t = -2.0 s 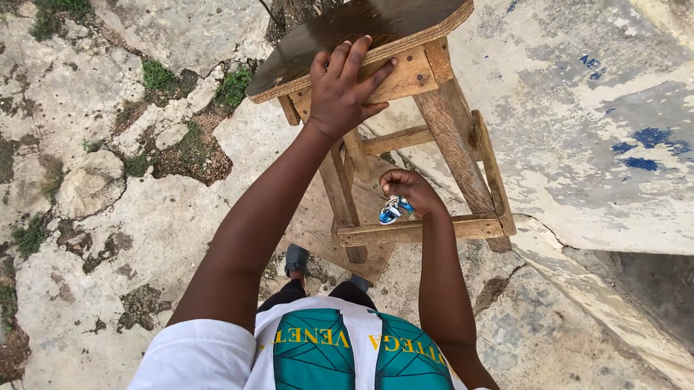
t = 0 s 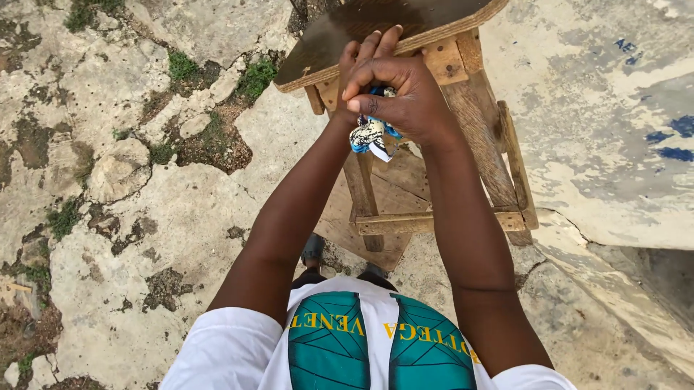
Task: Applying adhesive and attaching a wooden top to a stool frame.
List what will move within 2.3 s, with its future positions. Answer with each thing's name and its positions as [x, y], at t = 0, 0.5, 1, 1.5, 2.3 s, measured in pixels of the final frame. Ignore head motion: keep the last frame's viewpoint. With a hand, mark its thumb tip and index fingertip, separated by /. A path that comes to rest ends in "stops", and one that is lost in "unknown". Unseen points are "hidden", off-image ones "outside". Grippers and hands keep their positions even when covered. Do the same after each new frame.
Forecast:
wooden stool with dark top: [428, 108] [417, 100] [422, 80] [420, 71] [426, 57]
blue and white patterned cloth: [372, 130] [399, 185] [387, 156] [358, 184] [379, 184]
left hand: [406, 67]/[395, 30] [394, 88]/[407, 37] [399, 85]/[405, 42] [404, 84]/[405, 50] [410, 77]/[408, 47]
right hand: [349, 107]/[350, 97] [397, 163]/[397, 160] [391, 155]/[396, 152] [356, 183]/[355, 176] [384, 181]/[384, 181]

